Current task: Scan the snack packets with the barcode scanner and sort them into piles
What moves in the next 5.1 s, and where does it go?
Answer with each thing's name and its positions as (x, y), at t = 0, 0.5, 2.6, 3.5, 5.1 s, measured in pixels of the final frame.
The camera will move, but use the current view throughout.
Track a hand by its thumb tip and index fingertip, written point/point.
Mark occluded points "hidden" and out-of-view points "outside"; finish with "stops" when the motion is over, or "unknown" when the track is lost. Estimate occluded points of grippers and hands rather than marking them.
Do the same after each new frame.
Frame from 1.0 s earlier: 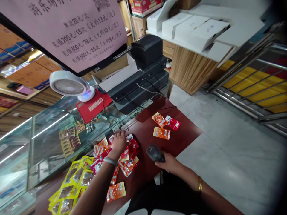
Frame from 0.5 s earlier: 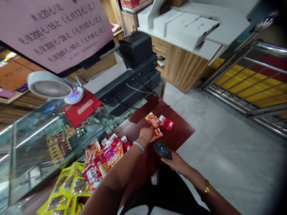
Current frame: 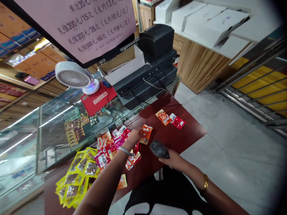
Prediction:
handheld barcode scanner: (159, 150) (163, 150) (165, 155) (153, 156) (138, 165)
orange snack packet: hidden hidden hidden (143, 142) (138, 143)
left hand: (143, 135)/(142, 132) (158, 122)/(159, 114) (162, 129)/(164, 121) (139, 145)/(141, 138) (131, 191)/(133, 191)
right hand: (159, 160)/(157, 153) (163, 160)/(161, 152) (162, 165)/(162, 158) (150, 165)/(151, 158) (136, 175)/(137, 169)

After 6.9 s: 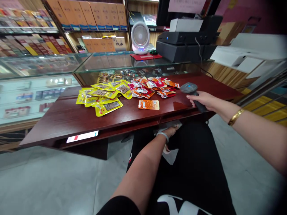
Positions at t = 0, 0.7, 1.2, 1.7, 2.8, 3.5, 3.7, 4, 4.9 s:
handheld barcode scanner: (191, 92) (188, 94) (191, 94) (192, 93) (191, 93) (193, 94) (196, 95) (199, 104) (203, 85)
orange snack packet: (148, 105) (148, 105) (148, 105) (148, 105) (148, 105) (148, 105) (148, 105) (148, 105) (188, 76)
right hand: (185, 98)/(190, 98) (183, 96)/(187, 98) (184, 96)/(189, 98) (187, 96)/(191, 98) (186, 96)/(189, 98) (188, 96)/(191, 99) (190, 97)/(194, 101) (194, 107)/(197, 110) (199, 85)/(195, 91)

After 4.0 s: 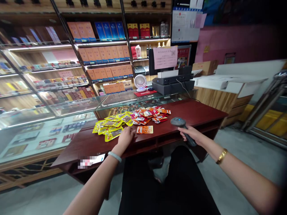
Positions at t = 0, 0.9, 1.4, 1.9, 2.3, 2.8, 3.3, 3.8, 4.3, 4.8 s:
handheld barcode scanner: (181, 125) (182, 110) (182, 112) (176, 114) (174, 114) (175, 114) (176, 115) (175, 115) (175, 111) (177, 111)
orange snack packet: (145, 130) (172, 107) (181, 105) stops
orange snack packet: (165, 111) hidden hidden (165, 105) (169, 104) (171, 105) stops
red snack packet: hidden hidden hidden hidden hidden hidden (163, 109) (163, 109) (167, 103) (172, 104)
left hand: (134, 130)/(133, 130) (171, 111)/(169, 109) (169, 107)/(169, 104) (163, 107)/(162, 107) (164, 105)/(166, 106) (165, 112)/(163, 107) (162, 115)/(160, 113) (162, 107)/(162, 108) (163, 102)/(164, 103) (169, 106)/(169, 105)
right hand: (176, 128)/(181, 130) (178, 111)/(179, 115) (179, 112)/(180, 117) (173, 114)/(173, 118) (170, 114)/(171, 118) (171, 114)/(173, 119) (173, 116)/(174, 120) (172, 116)/(173, 120) (171, 112)/(172, 115) (173, 111)/(174, 115)

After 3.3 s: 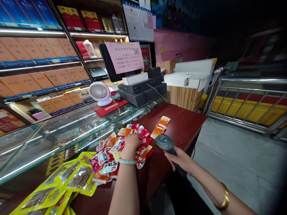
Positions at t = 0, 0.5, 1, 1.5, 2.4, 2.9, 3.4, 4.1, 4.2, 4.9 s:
handheld barcode scanner: (167, 146) (165, 147) (165, 142) (167, 139) (167, 143) (166, 145) (165, 146) (169, 144) (169, 144) (171, 143)
red snack packet: (143, 133) (144, 133) (148, 125) (154, 125) (162, 128) (162, 128) (162, 128) (162, 128) (162, 128) hidden
red snack packet: hidden hidden hidden hidden (145, 132) (146, 137) (146, 130) (144, 125) (143, 124) (163, 126)
left hand: (145, 142)/(141, 139) (142, 131)/(142, 132) (142, 124)/(143, 125) (151, 128)/(150, 123) (148, 135)/(143, 129) (149, 138)/(143, 131) (141, 127)/(138, 126) (137, 124)/(137, 125) (137, 123)/(137, 126) (150, 144)/(147, 137)
right hand: (164, 153)/(166, 154) (163, 153)/(165, 154) (161, 150)/(161, 148) (163, 145)/(163, 145) (164, 149)/(164, 148) (163, 151)/(164, 150) (162, 152)/(163, 151) (165, 151)/(166, 151) (166, 151)/(166, 151) (168, 148)/(169, 149)

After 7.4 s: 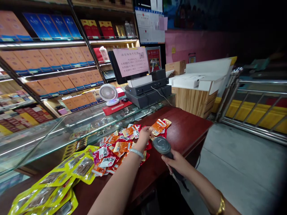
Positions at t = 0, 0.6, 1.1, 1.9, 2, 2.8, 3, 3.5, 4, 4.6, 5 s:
handheld barcode scanner: (164, 149) (169, 144) (164, 145) (165, 148) (167, 150) (167, 153) (165, 154) (159, 163) (156, 159) (161, 160) (159, 161)
orange snack packet: (158, 127) (181, 131) stops
red snack packet: hidden (142, 132) (144, 132) (159, 139) stops
red snack packet: hidden hidden (145, 147) (145, 147) (145, 147) (147, 139) stops
orange snack packet: hidden hidden hidden hidden hidden hidden hidden (128, 157) (136, 154) (169, 143) (169, 143)
left hand: (152, 130)/(152, 129) (162, 134)/(161, 127) (145, 136)/(139, 131) (154, 135)/(152, 126) (153, 145)/(151, 136) (150, 137)/(146, 131) (150, 132)/(147, 126) (132, 164)/(127, 154) (139, 155)/(133, 146) (145, 145)/(145, 138) (138, 153)/(135, 147)
right hand: (160, 156)/(161, 156) (166, 151)/(167, 151) (161, 151)/(163, 152) (162, 155)/(164, 156) (162, 157)/(165, 156) (164, 160)/(166, 160) (162, 163)/(165, 162) (155, 175)/(159, 169) (152, 171)/(152, 166) (156, 170)/(159, 167) (155, 171)/(159, 169)

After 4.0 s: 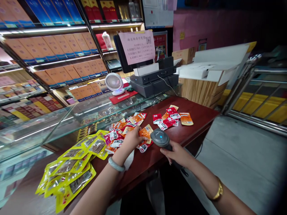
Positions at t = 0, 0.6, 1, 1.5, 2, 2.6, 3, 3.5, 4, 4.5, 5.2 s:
handheld barcode scanner: (162, 141) (166, 142) (165, 143) (164, 141) (164, 138) (166, 139) (165, 144) (168, 137) (162, 138) (159, 137) (164, 127)
orange snack packet: (146, 133) (177, 125) stops
orange snack packet: hidden (145, 139) (145, 136) (147, 134) (152, 127) (161, 122) (161, 122) (161, 122) (161, 122) (161, 122) hidden
red snack packet: (144, 146) (144, 146) (144, 146) (144, 146) (144, 146) (146, 141) (149, 140) (160, 121) (153, 125) (153, 125) hidden
orange snack packet: hidden hidden hidden hidden hidden (138, 130) (138, 130) (138, 130) (142, 133) (143, 131) (162, 116)
left hand: (145, 138)/(140, 131) (151, 130)/(151, 124) (144, 137)/(141, 132) (147, 140)/(143, 133) (152, 131)/(149, 127) (150, 144)/(140, 142) (149, 145)/(143, 139) (156, 126)/(152, 119) (141, 139)/(144, 130) (139, 137)/(138, 127) (166, 127)/(160, 117)
right hand: (159, 150)/(158, 147) (162, 150)/(165, 148) (161, 151)/(164, 149) (161, 149)/(163, 146) (161, 145)/(164, 144) (163, 147)/(165, 145) (162, 153)/(162, 152) (164, 145)/(166, 145) (159, 147)/(162, 145) (156, 144)/(159, 145) (161, 132)/(162, 134)

